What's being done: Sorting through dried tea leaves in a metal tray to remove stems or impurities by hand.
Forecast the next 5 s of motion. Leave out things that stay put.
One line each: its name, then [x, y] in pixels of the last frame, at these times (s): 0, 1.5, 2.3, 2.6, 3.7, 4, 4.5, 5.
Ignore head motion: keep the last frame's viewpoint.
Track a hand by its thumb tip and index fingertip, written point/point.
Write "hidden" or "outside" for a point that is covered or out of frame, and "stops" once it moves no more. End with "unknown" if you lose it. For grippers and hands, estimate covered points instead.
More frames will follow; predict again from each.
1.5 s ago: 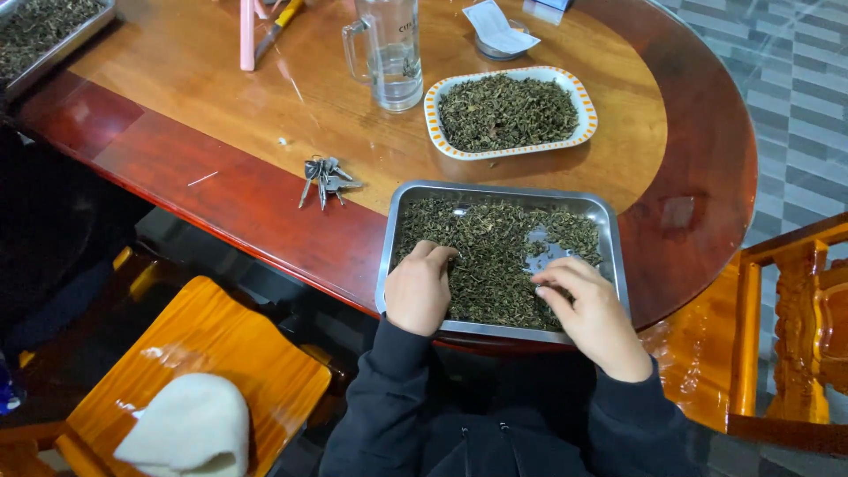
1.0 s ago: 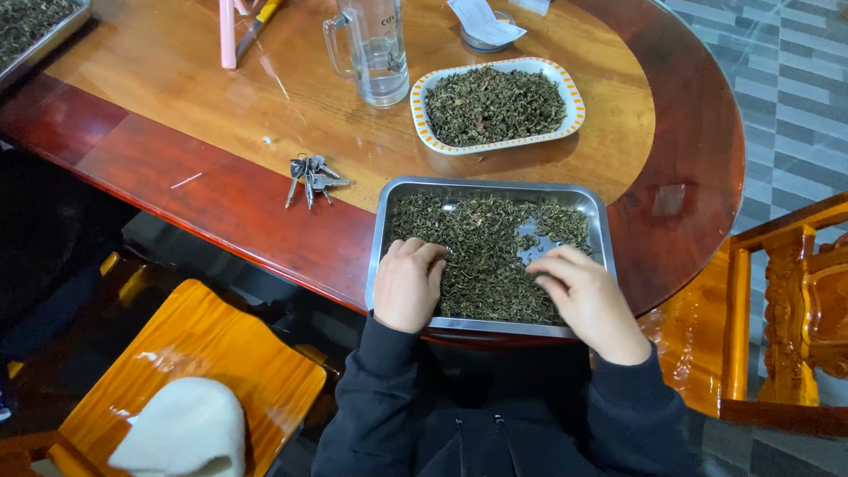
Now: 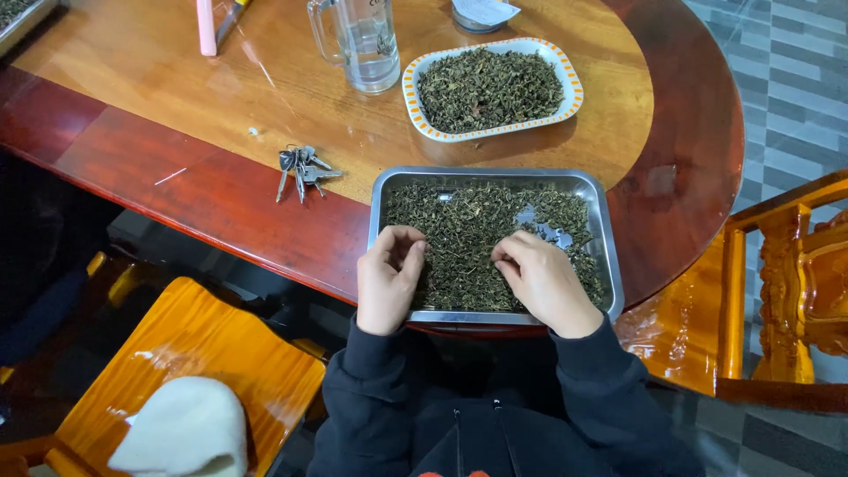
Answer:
left hand: [419, 245]/[422, 240] [439, 271]/[440, 276] [428, 268]/[438, 256] [425, 267]/[437, 259] [408, 230]/[422, 221] [427, 216]/[431, 212] [425, 219]/[419, 219] [449, 246]/[439, 245]
right hand: [501, 262]/[497, 263] [547, 254]/[555, 260] [465, 218]/[460, 214] [453, 233]/[455, 229] [489, 229]/[495, 230] [507, 223]/[508, 223] [517, 217]/[512, 216] [479, 261]/[479, 257]

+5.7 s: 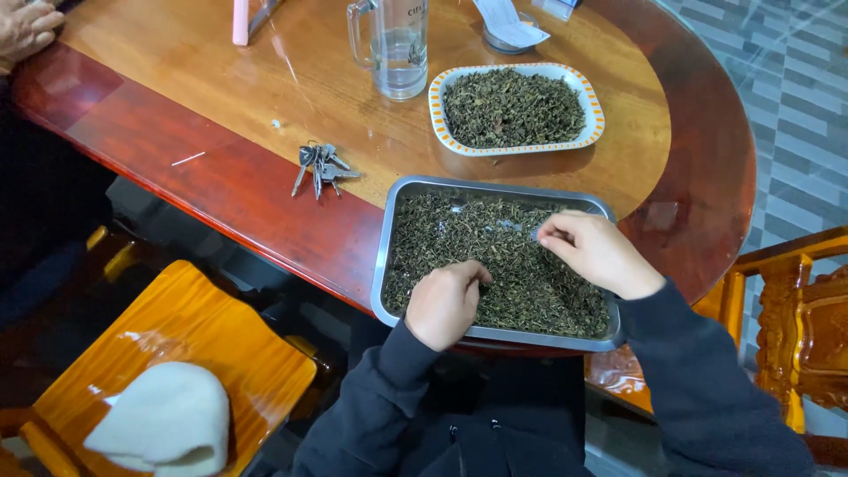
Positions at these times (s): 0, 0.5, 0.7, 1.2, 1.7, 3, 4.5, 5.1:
left hand: [474, 280]/[489, 282] [470, 281]/[486, 285] [470, 281]/[486, 285] [473, 284]/[487, 287] [475, 285]/[489, 288] [493, 292]/[505, 297] stops
right hand: [542, 240]/[541, 241] [541, 228]/[536, 222] [572, 211]/[568, 206] [564, 223]/[552, 209] [525, 217]/[524, 213] [592, 212]/[592, 206] [579, 262]/[577, 266] [566, 241]/[565, 242]

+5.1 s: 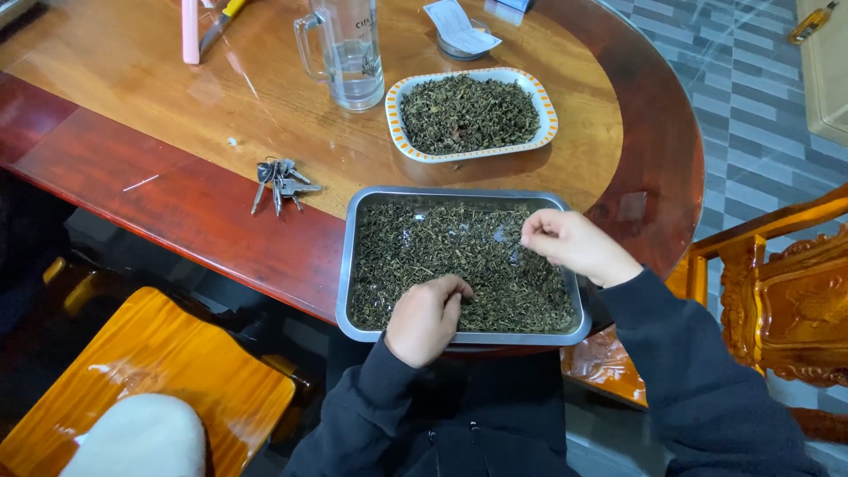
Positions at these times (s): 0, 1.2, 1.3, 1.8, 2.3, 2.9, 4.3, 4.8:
left hand: [456, 295]/[471, 298] [395, 269]/[418, 256] [387, 265]/[410, 252] [424, 278]/[424, 274] [439, 283]/[431, 283] [394, 252]/[398, 260] [453, 294]/[464, 284] [530, 299]/[529, 309]
right hand: [527, 240]/[526, 242] [509, 262]/[508, 257] [507, 261]/[509, 259] [524, 250]/[509, 247] [519, 279]/[505, 264] [447, 286]/[445, 285] [589, 249]/[579, 259] [597, 252]/[586, 253]

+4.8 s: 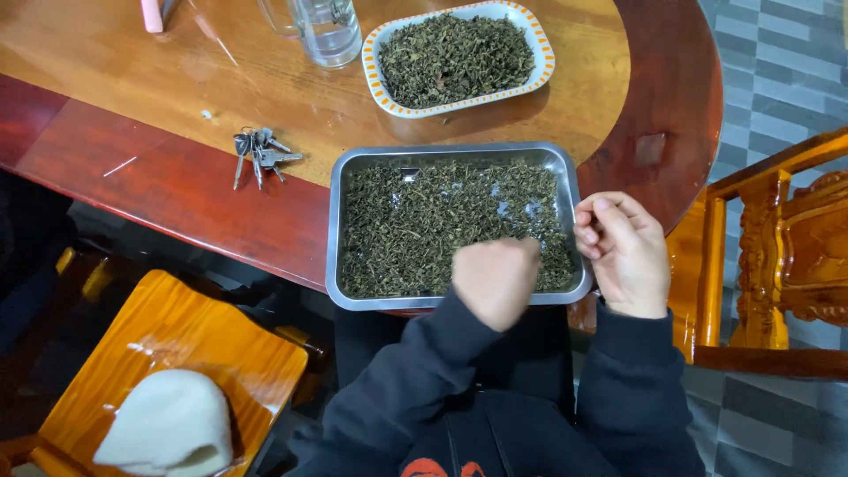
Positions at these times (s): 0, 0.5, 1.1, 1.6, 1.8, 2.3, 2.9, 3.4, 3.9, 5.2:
left hand: [526, 256]/[526, 266] [496, 244]/[488, 236] [413, 237]/[419, 234] [411, 237]/[402, 226] [437, 246]/[433, 240] [456, 249]/[448, 251] [452, 250]/[449, 242] [465, 252]/[466, 251] [417, 243]/[416, 235] [427, 242]/[417, 247]
right hand: [596, 200]/[583, 203] [579, 209]/[571, 203] [538, 238]/[534, 239] [501, 247]/[502, 241] [515, 237]/[513, 231] [517, 255]/[511, 247] [511, 246]/[508, 242] [542, 223]/[540, 220] [486, 255]/[486, 249] [502, 246]/[500, 245]

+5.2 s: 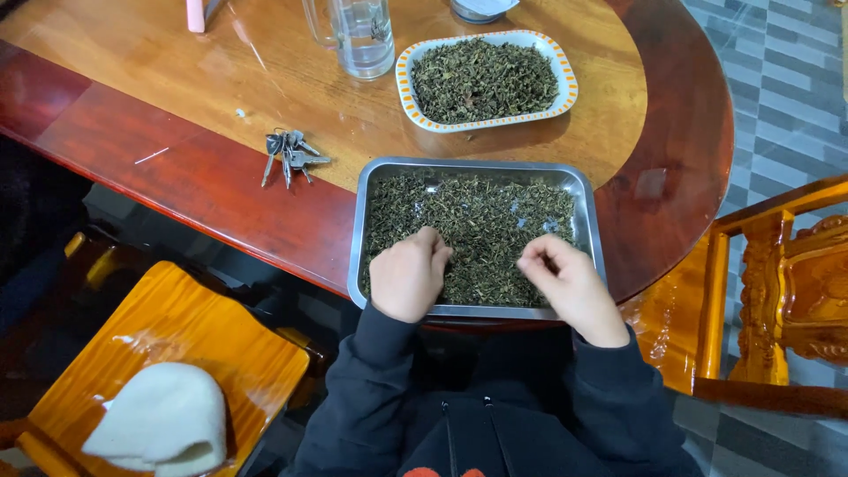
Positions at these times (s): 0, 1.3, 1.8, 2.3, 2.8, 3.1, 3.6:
left hand: [448, 252]/[437, 256] [467, 257]/[470, 258] [463, 261]/[455, 257] [455, 237]/[451, 240] [442, 243]/[447, 229] [430, 241]/[438, 224] [398, 241]/[422, 226]
right hand: [522, 261]/[520, 260] [529, 250]/[526, 252] [544, 238]/[541, 238] [550, 235]/[548, 244] [531, 251]/[523, 245] [481, 249]/[469, 252] [458, 262]/[459, 261]

